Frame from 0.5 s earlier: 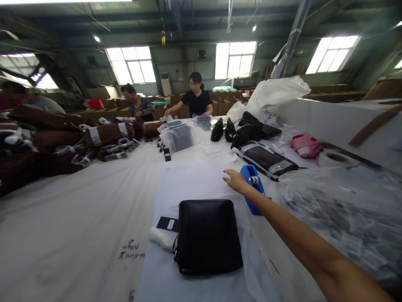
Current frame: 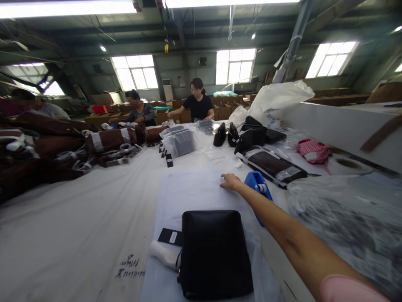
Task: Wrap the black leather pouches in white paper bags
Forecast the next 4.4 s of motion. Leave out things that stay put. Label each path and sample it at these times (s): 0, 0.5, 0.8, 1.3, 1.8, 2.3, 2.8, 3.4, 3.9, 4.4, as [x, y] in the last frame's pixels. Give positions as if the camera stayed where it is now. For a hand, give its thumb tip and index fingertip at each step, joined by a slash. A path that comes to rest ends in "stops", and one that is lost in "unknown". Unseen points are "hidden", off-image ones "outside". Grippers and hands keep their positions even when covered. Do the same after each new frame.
white wrapping paper sheet: [204, 235] [205, 244] [209, 265] [213, 245] [213, 254] [205, 262] [207, 261] [210, 251] [213, 251] [213, 250]
right hand: [221, 185]/[222, 177] [222, 186]/[221, 187] [234, 215]/[227, 217] [258, 249]/[244, 250] [253, 260]/[243, 255] outside outside [229, 241]/[228, 241] [245, 270]/[234, 270] [254, 267]/[247, 269]

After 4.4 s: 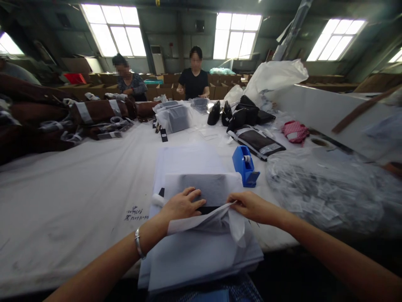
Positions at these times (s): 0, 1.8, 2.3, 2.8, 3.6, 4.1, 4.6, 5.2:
right hand: [233, 205]/[228, 207] [216, 184]/[215, 187] [216, 183]/[215, 187] [219, 183]/[218, 186] [218, 183]/[218, 184] [236, 185]/[235, 193] [242, 191]/[242, 196] [249, 189]/[246, 181]

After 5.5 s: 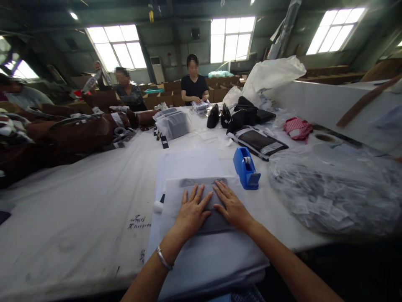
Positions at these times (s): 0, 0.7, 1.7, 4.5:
white wrapping paper sheet: [203, 206] [203, 205] [202, 204] [181, 195]
piece of clear tape: hidden [253, 165] [259, 187] hidden
right hand: [213, 204]/[212, 186] [254, 167]/[255, 169] [260, 184]/[260, 185] unknown

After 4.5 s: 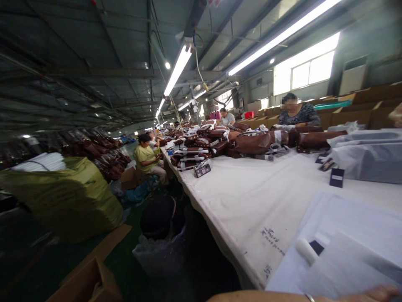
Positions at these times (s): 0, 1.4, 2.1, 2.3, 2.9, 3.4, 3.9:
white wrapping paper sheet: [358, 273] outside outside stops

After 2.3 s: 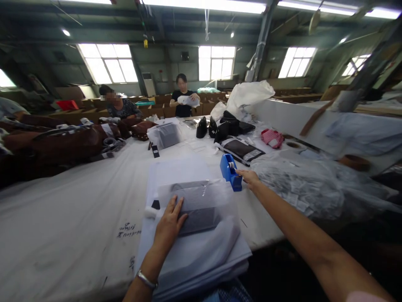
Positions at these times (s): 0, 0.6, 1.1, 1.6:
piece of clear tape: [236, 170] [240, 189] [240, 185] [179, 192]
left hand: [184, 214]/[182, 198] [184, 214]/[182, 198] [184, 214]/[182, 198] [184, 216]/[173, 193]
right hand: [234, 170]/[236, 172] [240, 185]/[242, 188] [248, 187]/[240, 187] [183, 196]/[186, 195]

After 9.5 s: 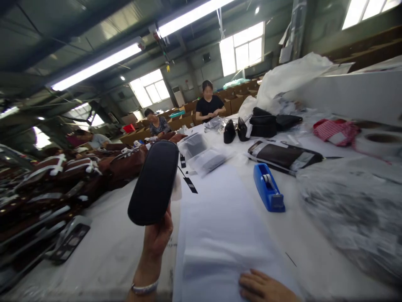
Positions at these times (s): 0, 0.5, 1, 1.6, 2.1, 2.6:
black leather pouch: [155, 182] [182, 203] [174, 228] [215, 241] [216, 223] [218, 215]
left hand: [161, 207]/[162, 197] [166, 239]/[168, 231] [183, 260]/[180, 251] [176, 252]/[192, 241] [176, 236]/[174, 228] [177, 231]/[173, 225]
right hand: outside/[235, 296] outside [224, 290]/[218, 260] [230, 238]/[228, 237] [229, 216]/[227, 217] [229, 210]/[234, 200]

